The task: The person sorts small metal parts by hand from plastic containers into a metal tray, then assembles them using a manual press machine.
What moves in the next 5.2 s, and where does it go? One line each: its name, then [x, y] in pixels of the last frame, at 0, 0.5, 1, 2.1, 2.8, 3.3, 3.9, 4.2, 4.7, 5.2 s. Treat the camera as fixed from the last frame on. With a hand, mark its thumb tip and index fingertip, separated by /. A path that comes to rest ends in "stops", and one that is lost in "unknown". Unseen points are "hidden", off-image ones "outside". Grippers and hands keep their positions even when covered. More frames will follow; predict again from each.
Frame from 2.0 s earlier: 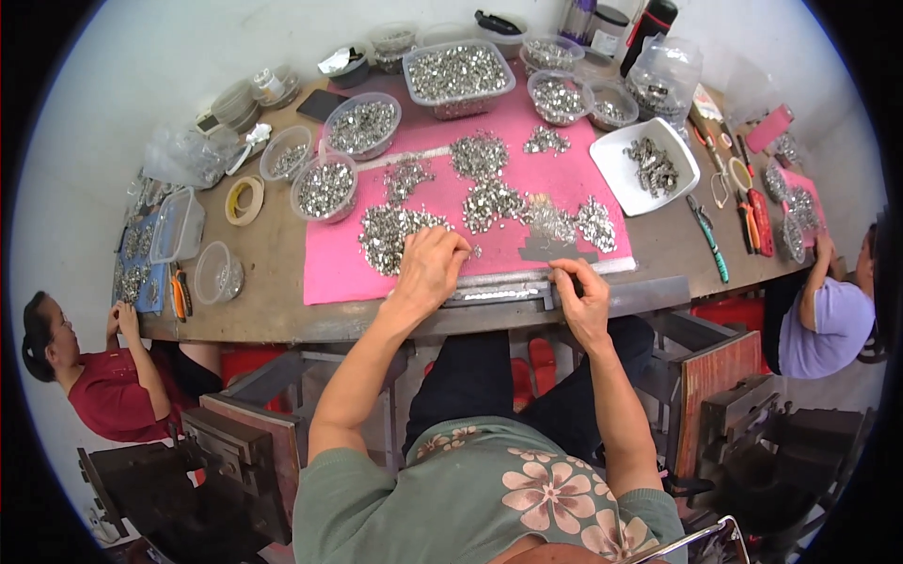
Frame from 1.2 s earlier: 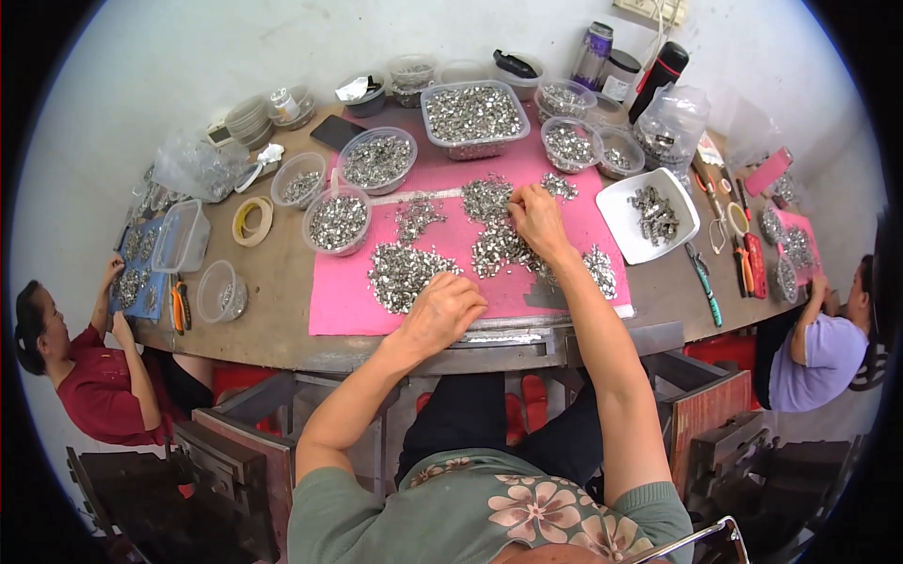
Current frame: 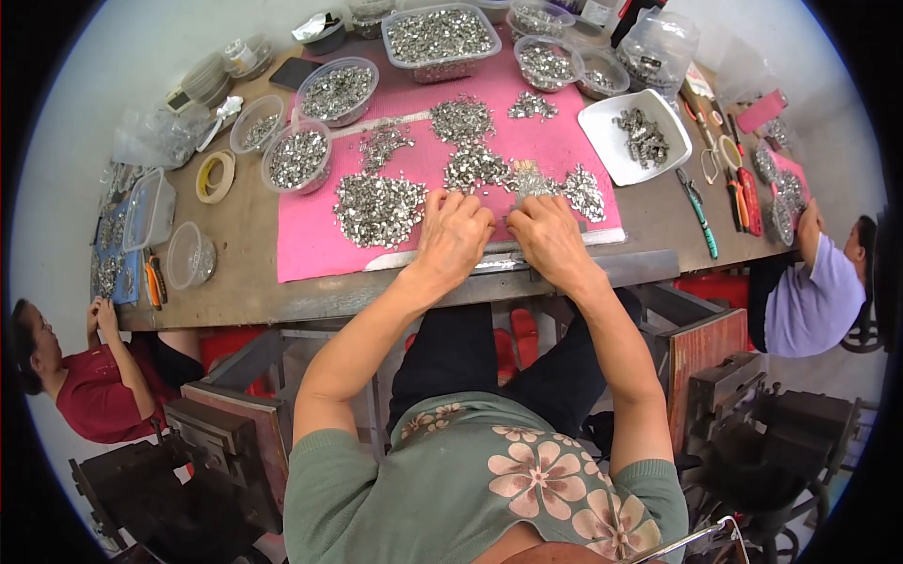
left hand: [490, 227]/[489, 222] [495, 259]/[495, 254] [495, 264]/[497, 258] [492, 271]/[494, 243] [438, 136]/[434, 130] [437, 132]/[433, 128] [430, 128]/[430, 121] [456, 159]/[455, 153] [496, 236]/[496, 228] [490, 228]/[488, 220]
right hand: [512, 228]/[515, 223] [505, 226]/[509, 221] [502, 223]/[505, 219] [517, 275]/[513, 260] [513, 260]/[516, 256] [512, 270]/[511, 259] [552, 133]/[548, 128] [538, 120]/[546, 121] [543, 196]/[538, 190] [535, 211]/[535, 206]

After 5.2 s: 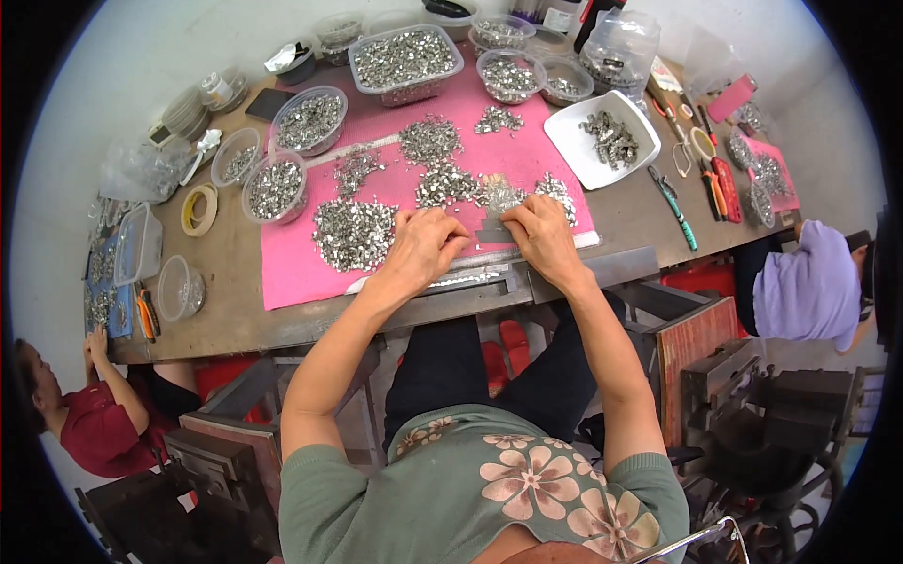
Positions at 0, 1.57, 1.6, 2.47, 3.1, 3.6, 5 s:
long steel jig block: [463, 282] [469, 279] [470, 279] [484, 278] stops
left hand: [465, 243]/[463, 236] [476, 240]/[476, 236] [476, 240]/[476, 236] [480, 274]/[480, 266] [478, 276]/[482, 267] stops
right hand: [508, 223]/[508, 218] [494, 276]/[494, 271] [494, 277]/[493, 271] [521, 253]/[517, 246] [520, 254]/[516, 246] [519, 254]/[514, 248] [509, 234]/[515, 231]

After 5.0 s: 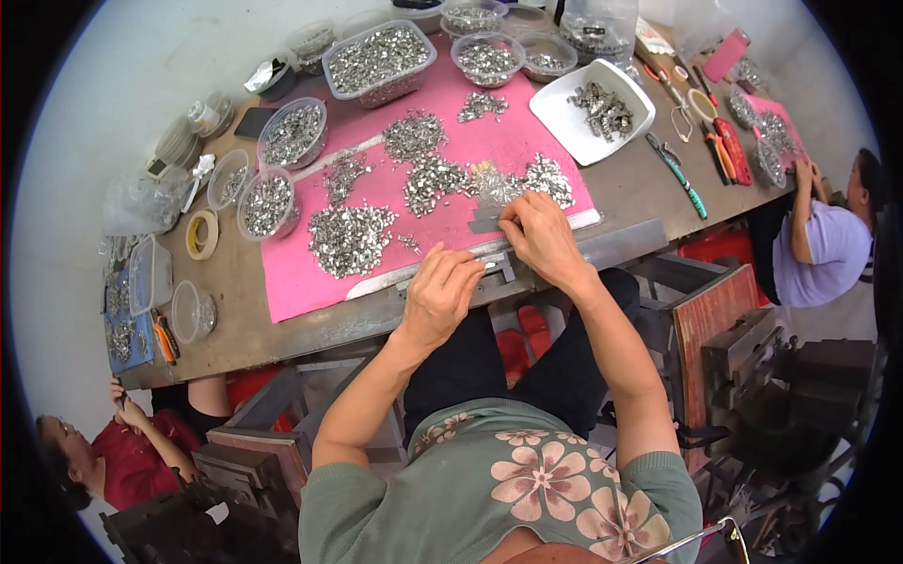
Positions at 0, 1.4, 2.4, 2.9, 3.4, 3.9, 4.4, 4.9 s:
long steel jig block: [483, 271] [463, 273] [459, 274] [475, 270] [473, 269] [476, 270] stops
left hand: [477, 274]/[478, 264] [485, 220]/[484, 211] [488, 219]/[485, 215] [491, 223]/[489, 220] [463, 252]/[459, 248] [466, 269]/[463, 262] stops
right hand: [506, 221]/[511, 218] [507, 253]/[504, 250] [508, 254]/[506, 250] [507, 254]/[505, 250] [493, 266]/[493, 261] [492, 266]/[492, 262] [500, 263]/[496, 256] [504, 259]/[499, 252]

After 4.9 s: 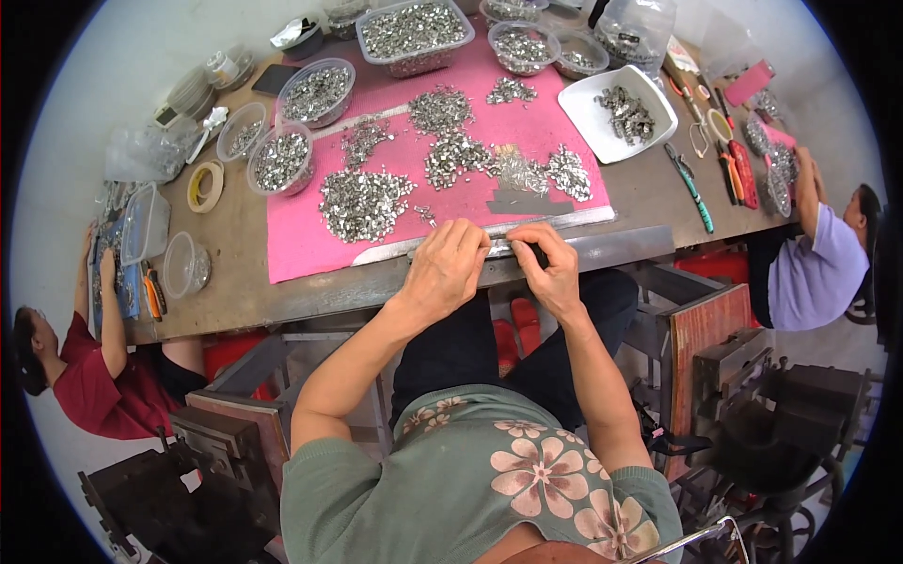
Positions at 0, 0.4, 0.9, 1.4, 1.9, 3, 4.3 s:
long steel jig block: [495, 248] [497, 248] [490, 247] [502, 255] [722, 368] [729, 376] [729, 380]
large dark press handwheel: hidden hidden [783, 528] [783, 528] [783, 528] [799, 516] [790, 521]
left hand: [482, 252]/[481, 245] [484, 254]/[486, 247] [486, 258]/[481, 234] [467, 265]/[464, 241] [717, 336]/[731, 321] [696, 412]/[737, 359] [707, 398]/[741, 357]
right hand: [517, 243]/[513, 235] [516, 242]/[513, 234] [527, 250]/[528, 229] [549, 285]/[555, 241] [705, 408]/[723, 404] [731, 561]/outside outside

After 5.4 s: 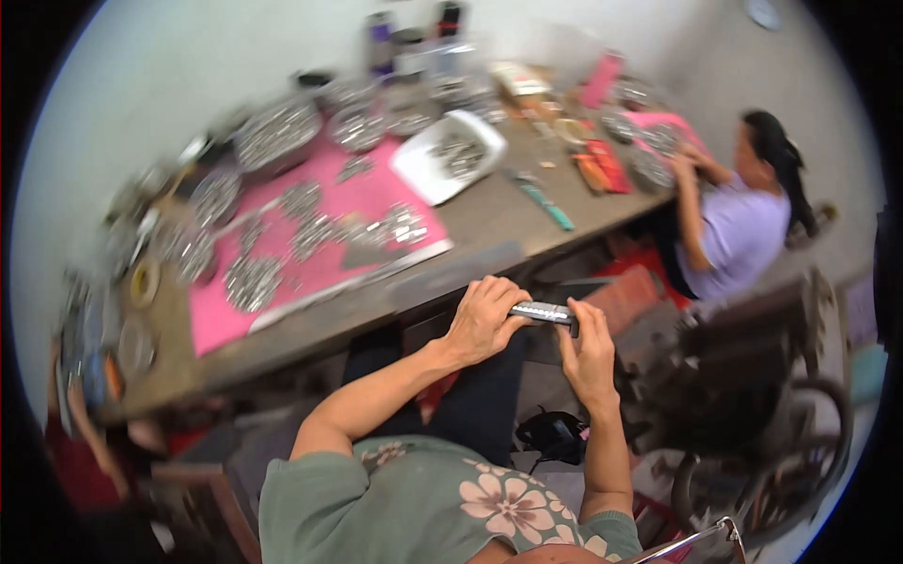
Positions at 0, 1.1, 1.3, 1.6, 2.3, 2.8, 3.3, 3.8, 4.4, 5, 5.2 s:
long steel jig block: [536, 310] [328, 282] [326, 289] [315, 294] [315, 286] [321, 283] [320, 283] [336, 271] stops
narrow metal tray strip: hidden hidden [323, 309] [250, 317] stops
left hand: [526, 324]/[525, 303] [354, 304]/[347, 287] [331, 318]/[318, 301] [255, 345]/[265, 338] [331, 321]/[310, 297] [331, 323]/[312, 299] [331, 323]/[312, 300] [375, 263]/[371, 232] [381, 249]/[380, 242] [391, 244]/[387, 241] [393, 247]/[389, 245]
right hand: [559, 331]/[573, 300] [377, 304]/[380, 263] [374, 302]/[379, 264] [368, 302]/[376, 271] [381, 285]/[373, 274] [417, 224]/[410, 214] [414, 237]/[411, 233] [407, 243]/[403, 234] [412, 250]/[409, 244] stops

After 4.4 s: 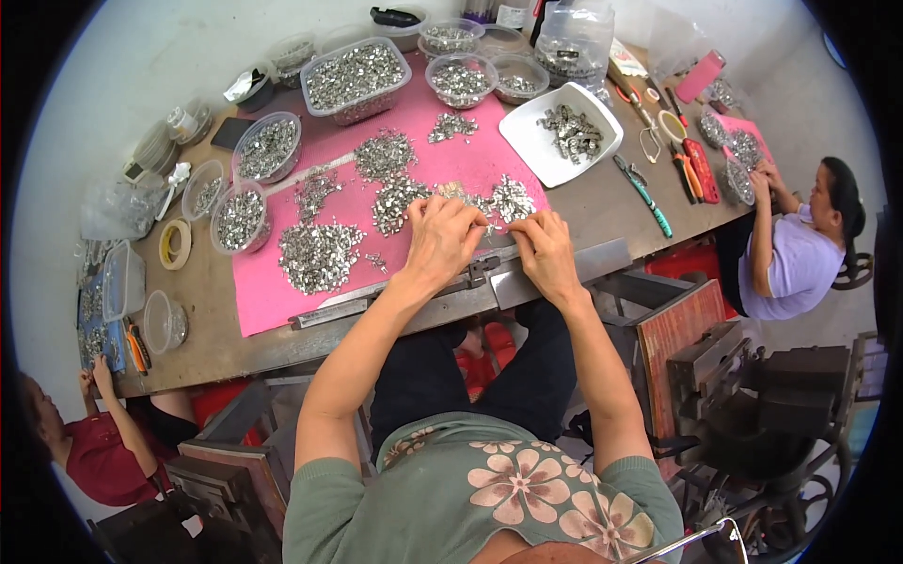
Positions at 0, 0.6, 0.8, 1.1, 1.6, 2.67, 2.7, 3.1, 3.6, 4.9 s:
long steel jig block: [467, 275] [467, 275] [467, 275] [467, 275] [467, 275] [452, 280] [455, 278] [463, 274] [447, 277] [454, 279]
left hand: [480, 228]/[480, 221] [490, 223]/[485, 219] [490, 226]/[486, 223] [480, 224]/[479, 219] [484, 221]/[483, 216] [455, 276]/[453, 268] [455, 276]/[453, 269] [457, 274]/[453, 266] [469, 207]/[469, 202] [442, 276]/[441, 272]
right hand: [514, 234]/[513, 227] [515, 233]/[516, 229] [520, 235]/[519, 229] [512, 234]/[513, 228] [512, 230]/[515, 226] [472, 274]/[472, 269] [473, 275]/[472, 269] [512, 219]/[509, 212] [511, 219]/[514, 217] [480, 264]/[482, 259]

